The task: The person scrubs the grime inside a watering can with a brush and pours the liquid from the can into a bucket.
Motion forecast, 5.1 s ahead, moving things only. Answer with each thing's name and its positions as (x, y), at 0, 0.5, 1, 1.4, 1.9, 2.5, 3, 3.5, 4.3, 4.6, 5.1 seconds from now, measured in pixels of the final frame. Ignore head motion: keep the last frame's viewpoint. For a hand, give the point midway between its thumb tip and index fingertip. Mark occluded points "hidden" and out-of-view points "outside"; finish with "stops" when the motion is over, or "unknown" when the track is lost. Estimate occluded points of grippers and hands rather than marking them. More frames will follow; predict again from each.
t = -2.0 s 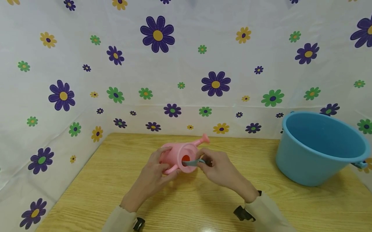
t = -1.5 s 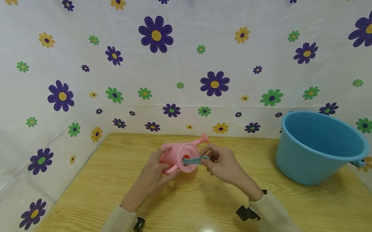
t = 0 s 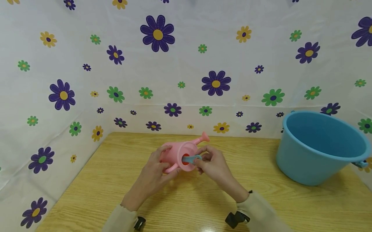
right hand: (188, 155) (186, 156) (191, 154) (195, 155) (196, 155) (190, 154) (187, 154) (186, 155) (191, 156) (193, 156) (189, 156)

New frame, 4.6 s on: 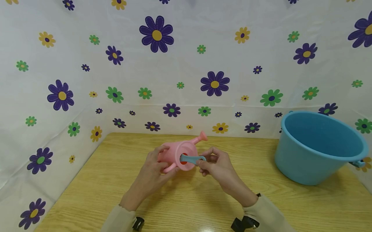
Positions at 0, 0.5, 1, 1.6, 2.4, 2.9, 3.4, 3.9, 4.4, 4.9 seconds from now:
right hand: (192, 156) (188, 156) (184, 156) (183, 156) (190, 158) (193, 158) (191, 158) (186, 157) stops

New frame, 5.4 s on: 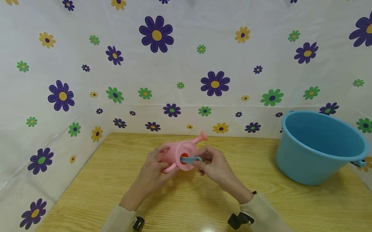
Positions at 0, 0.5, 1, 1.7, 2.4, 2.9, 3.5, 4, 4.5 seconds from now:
right hand: (188, 158) (192, 158) (190, 158) (184, 157) (190, 157) (193, 156) (194, 155) (194, 154) (197, 154)

